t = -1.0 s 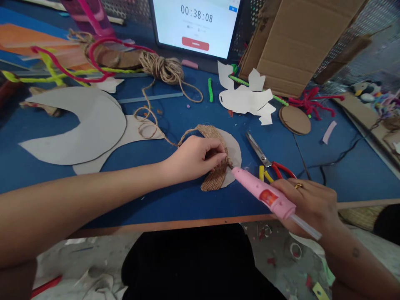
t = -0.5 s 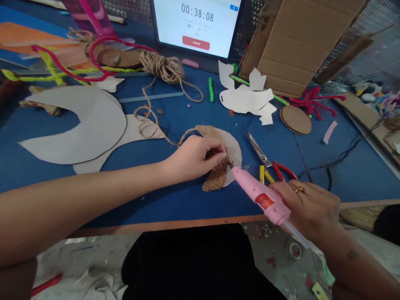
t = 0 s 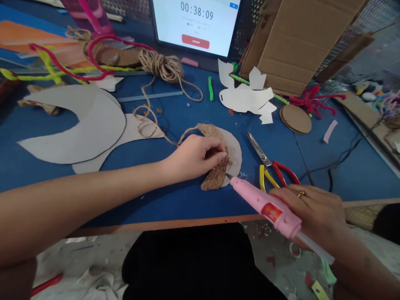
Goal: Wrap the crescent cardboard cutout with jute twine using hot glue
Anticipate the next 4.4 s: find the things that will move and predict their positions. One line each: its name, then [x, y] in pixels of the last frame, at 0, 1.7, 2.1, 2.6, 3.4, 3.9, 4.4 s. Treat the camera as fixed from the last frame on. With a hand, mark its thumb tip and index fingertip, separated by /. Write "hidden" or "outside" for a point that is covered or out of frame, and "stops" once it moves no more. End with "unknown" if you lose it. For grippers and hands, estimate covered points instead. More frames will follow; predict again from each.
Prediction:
pink hot glue gun: [270, 211] [325, 135] [266, 114] stops
twine-covered cardboard crescent: [225, 159] [226, 159] [228, 160] [230, 160] [220, 165] [215, 165] [215, 166]
left hand: [223, 155]/[222, 161] [223, 155]/[221, 162] [224, 156]/[223, 163] [226, 173]/[228, 176] [199, 205]/[209, 196] [191, 201]/[202, 196] [189, 206]/[198, 200]
right hand: [271, 207]/[270, 197] [310, 141]/[308, 151] [260, 125]/[260, 126] [261, 143]/[256, 143] [223, 170]/[223, 167] stops

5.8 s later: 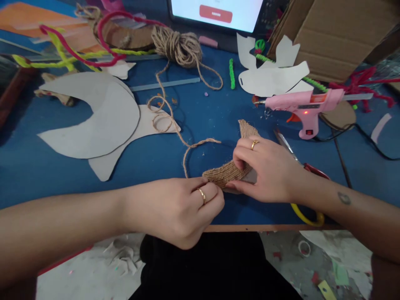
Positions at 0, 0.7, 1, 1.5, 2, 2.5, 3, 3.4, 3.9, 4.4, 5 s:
scissors with red and yellow handles: [301, 167] [301, 167] [301, 167] [301, 167] [301, 167] [301, 167] [301, 167] [301, 167] [301, 167] [298, 168] [370, 239]
twine-covered cardboard crescent: [234, 170] [235, 171] [235, 174] [235, 172] [236, 172] [235, 172] [235, 173] [242, 176] [251, 172] [258, 174] [268, 184]
left hand: [210, 206]/[214, 206] [213, 203]/[215, 201] [211, 209]/[215, 207] [212, 206]/[213, 205] [210, 206]/[212, 206] [211, 207]/[212, 204] [212, 207]/[212, 207] [212, 198]/[210, 196] [212, 192]/[215, 193] [221, 189]/[224, 188] [240, 190]/[240, 187]
right hand: [227, 183]/[244, 170] [221, 183]/[243, 171] [223, 186]/[242, 171] [222, 186]/[242, 169] [235, 181]/[245, 168] [220, 186]/[240, 168] [218, 183]/[238, 167] [244, 171]/[244, 175] [287, 202]/[284, 195] [300, 193]/[314, 179] [340, 239]/[343, 218]

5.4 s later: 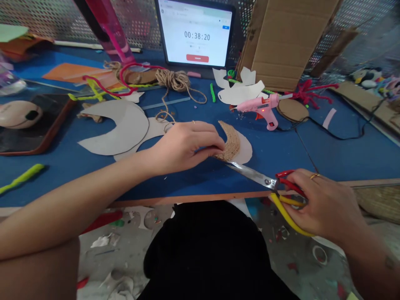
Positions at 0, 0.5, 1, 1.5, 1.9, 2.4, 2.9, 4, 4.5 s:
scissors with red and yellow handles: [274, 184] [264, 180] [260, 176] [279, 166] [290, 161] [272, 174] [270, 174] [267, 175] [286, 163]
twine-covered cardboard crescent: [236, 147] [234, 146] [234, 145] [235, 137] [238, 149] [226, 159] [226, 163] [227, 166] [224, 160]
left hand: [219, 148]/[223, 152] [220, 150]/[224, 155] [215, 145]/[219, 151] [221, 150]/[227, 119] [239, 129]/[225, 130] [230, 140]/[218, 141] [233, 143]/[220, 145] [231, 143]/[220, 146] [229, 138]/[216, 143]
right hand: [276, 194]/[288, 187] [268, 190]/[280, 177] [262, 183]/[279, 179] [279, 174]/[294, 178] [281, 172]/[290, 178] [280, 197]/[268, 194] [270, 189]/[273, 196] [259, 187]/[273, 202] [284, 172]/[290, 193]

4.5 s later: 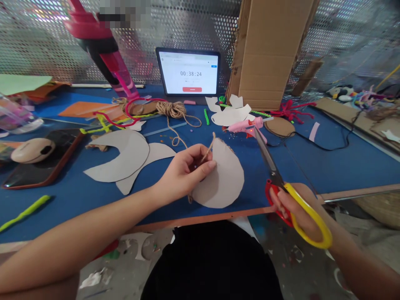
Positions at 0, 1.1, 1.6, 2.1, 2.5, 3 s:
scissors with red and yellow handles: [276, 179] [291, 169] [290, 169] [288, 169] [286, 167] [286, 167]
twine-covered cardboard crescent: [221, 178] [222, 175] [221, 171] [221, 171] [221, 170] [219, 168]
left hand: [219, 163]/[209, 167] [207, 188]/[209, 193] unknown
right hand: [274, 190]/[284, 210] [295, 177]/[306, 176] unknown

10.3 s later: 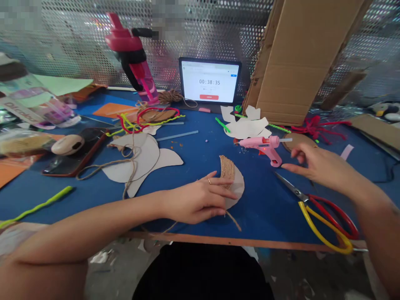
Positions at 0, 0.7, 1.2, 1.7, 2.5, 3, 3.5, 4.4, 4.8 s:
pink hot glue gun: [264, 146] [261, 143] [277, 155] [270, 164] [268, 165] [267, 166] [266, 167] stops
left hand: [222, 212]/[225, 220] [220, 213]/[222, 220] [221, 207]/[218, 213] [217, 205]/[220, 207] stops
right hand: [281, 167]/[292, 161] [259, 155]/[266, 158] [273, 169]/[267, 163] [271, 175]/[269, 175] unknown

